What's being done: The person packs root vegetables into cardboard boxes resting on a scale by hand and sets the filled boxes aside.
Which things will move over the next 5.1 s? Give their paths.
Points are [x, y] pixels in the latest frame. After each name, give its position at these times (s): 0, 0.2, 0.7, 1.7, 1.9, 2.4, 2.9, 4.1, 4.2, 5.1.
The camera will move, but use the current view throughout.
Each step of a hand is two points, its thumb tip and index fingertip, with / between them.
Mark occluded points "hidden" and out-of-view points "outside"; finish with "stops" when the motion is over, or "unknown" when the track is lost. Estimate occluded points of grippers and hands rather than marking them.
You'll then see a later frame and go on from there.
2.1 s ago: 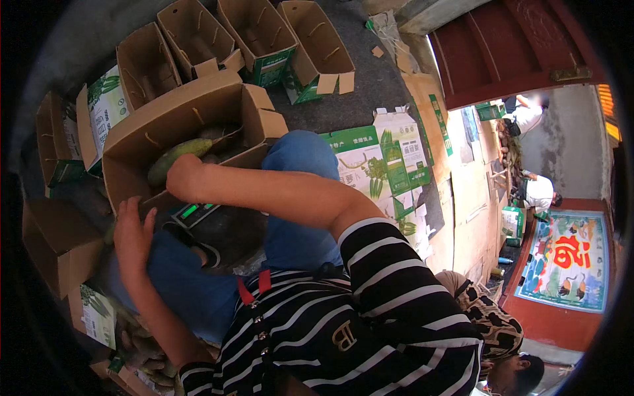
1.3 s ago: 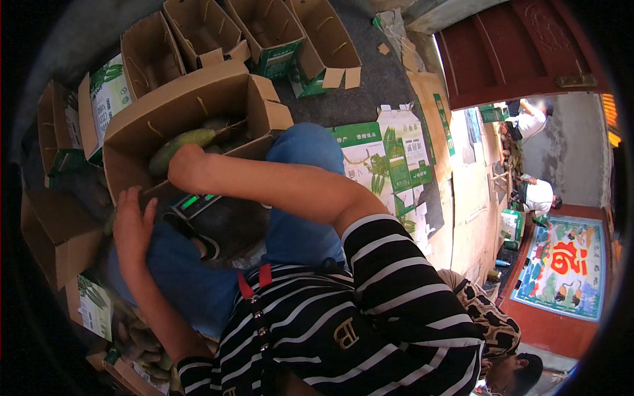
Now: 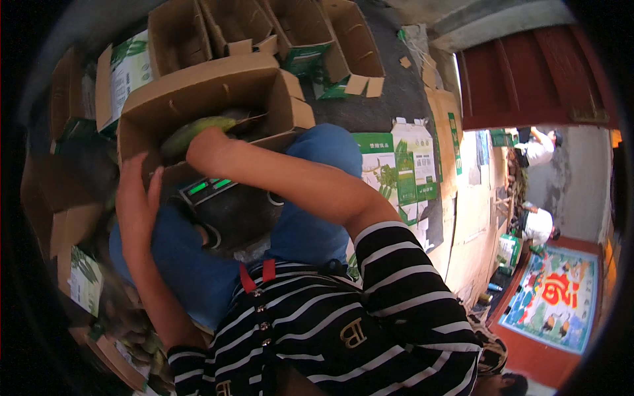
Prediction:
cardboard box with yellow handles, containing radishes: [208, 119] [208, 119] [208, 119] [208, 119] [208, 119] [208, 119] [208, 119] [215, 128] [213, 130] [196, 146]
long green radish with a thin root: [196, 133] [202, 127] [206, 125] [215, 113] [217, 111] [215, 113] [201, 128] [211, 118] stops
short brownish-green radish: hidden hidden hidden [237, 312] [237, 312] [227, 310] [221, 330] hidden hidden hidden
left hand: [155, 172]/[143, 154] [102, 173]/[90, 162] [188, 293]/[177, 289] [232, 307]/[214, 305] [237, 308]/[218, 307] [238, 317]/[230, 317] [229, 327]/[232, 333] [180, 150]/[168, 142] [179, 149]/[166, 142] [189, 164]/[176, 150]
right hand: [203, 164]/[202, 163] [219, 154]/[221, 153] [230, 149]/[233, 139] [225, 145]/[224, 133] [226, 142]/[225, 131] [231, 142]/[233, 130] [221, 150]/[228, 139] [212, 51]/[219, 45] [203, 63]/[211, 56] [214, 121]/[222, 109]

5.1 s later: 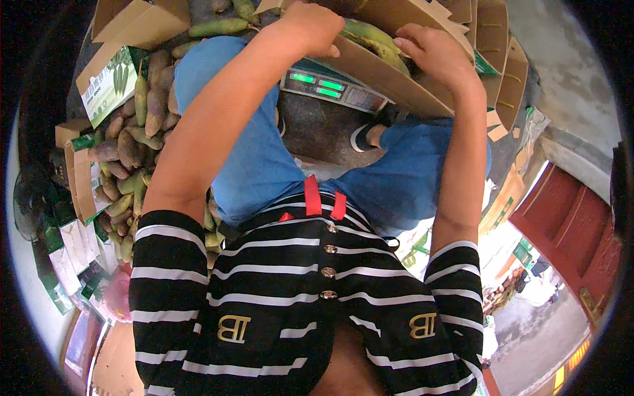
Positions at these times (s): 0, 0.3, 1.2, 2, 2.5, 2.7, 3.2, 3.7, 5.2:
cardboard box with yellow handles, containing radishes: [381, 49] [381, 49] [415, 50] [431, 251] [433, 262] [494, 264] stops
empty cardboard box with yellow handles: [508, 89] [508, 89] [508, 89] [508, 89] [508, 89] [508, 89] [520, 106] [496, 163] [348, 6]
left hand: [333, 52]/[329, 29] [330, 46]/[329, 35] [338, 41]/[341, 34] [423, 97]/[430, 90] [306, 53]/[313, 36] [318, 58]/[325, 41] [317, 62]/[324, 44] [321, 62]/[327, 44] [341, 89]/[339, 78]
right hand: [398, 40]/[404, 37] [422, 39]/[419, 32] [404, 30]/[416, 25] [414, 267]/[412, 268] [443, 268]/[449, 268] [467, 193]/[472, 188] [472, 100]/[474, 99] [445, 210]/[447, 215] [382, 66]/[382, 55]

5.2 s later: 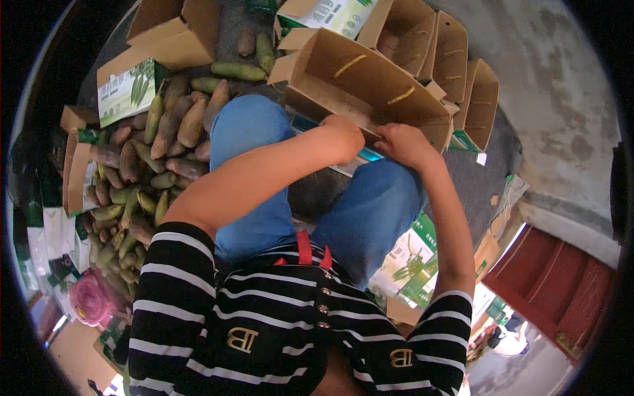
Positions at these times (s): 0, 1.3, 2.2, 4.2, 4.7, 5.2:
left hand: [339, 160]/[338, 149] [386, 151]/[391, 143] [395, 149]/[403, 140] [397, 144]/[399, 133] [360, 142]/[369, 127] [357, 138]/[366, 126]
right hand: [378, 143]/[379, 133] [396, 151]/[394, 140] [433, 171]/[442, 132] [374, 115]/[364, 112] [337, 108]/[335, 110] [330, 102]/[327, 106]

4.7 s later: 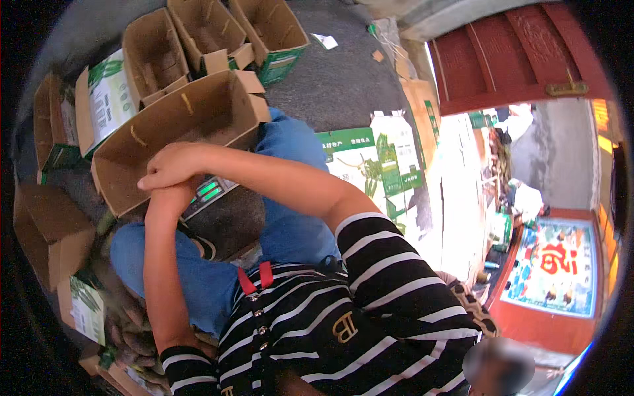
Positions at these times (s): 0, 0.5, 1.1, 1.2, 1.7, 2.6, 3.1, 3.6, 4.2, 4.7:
left hand: [196, 173]/[191, 154] [191, 174]/[189, 157] [182, 175]/[183, 159] [179, 176]/[179, 160] [173, 174]/[173, 158] [177, 176]/[178, 162] stops

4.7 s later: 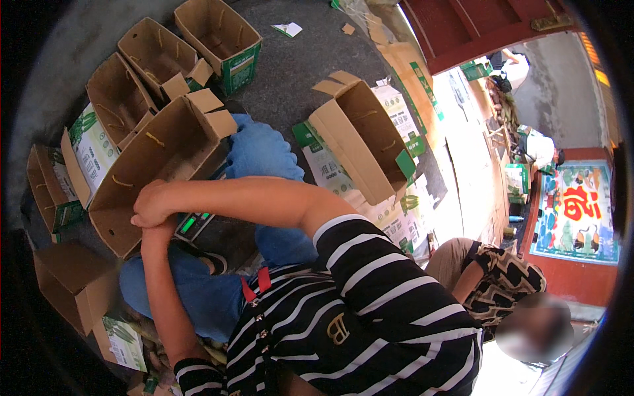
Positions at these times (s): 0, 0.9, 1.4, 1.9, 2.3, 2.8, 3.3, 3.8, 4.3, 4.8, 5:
empty cardboard box with yellow handles: [157, 166] [157, 166] [157, 166] [157, 166] [157, 166] [157, 166] [157, 166] [157, 166] [185, 149] [193, 142] [190, 148]

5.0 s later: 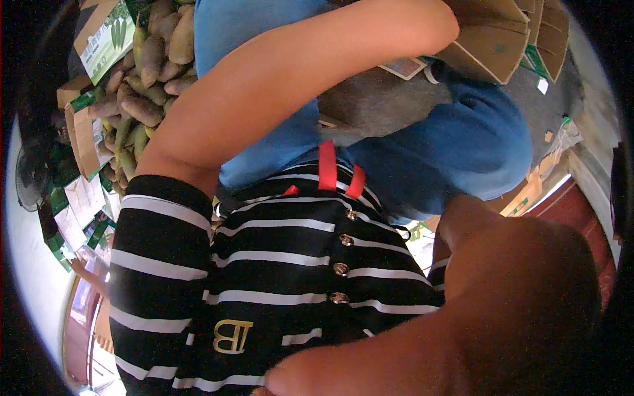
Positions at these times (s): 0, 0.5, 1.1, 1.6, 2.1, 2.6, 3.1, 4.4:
empty cardboard box with yellow handles: [474, 35] [476, 34] outside outside outside outside outside outside
cardboard box with a green flap: [501, 208] [501, 208] [501, 208] [501, 208] [501, 208] [470, 189] [532, 146] [550, 83]
left hand: [427, 33]/[425, 28] [430, 34]/[427, 28] [413, 33]/[415, 25] [399, 31]/[404, 17] [399, 31]/[401, 16] [396, 27]/[402, 15] [390, 27]/[393, 11] [385, 31]/[384, 18]
right hand: [444, 91]/[457, 82] [326, 115]/[341, 83] [286, 43]/[305, 23] [274, 42]/[296, 26] [518, 135]/[541, 124] [437, 221]/[447, 222] [510, 173]/[511, 174] [523, 77]/[528, 81]

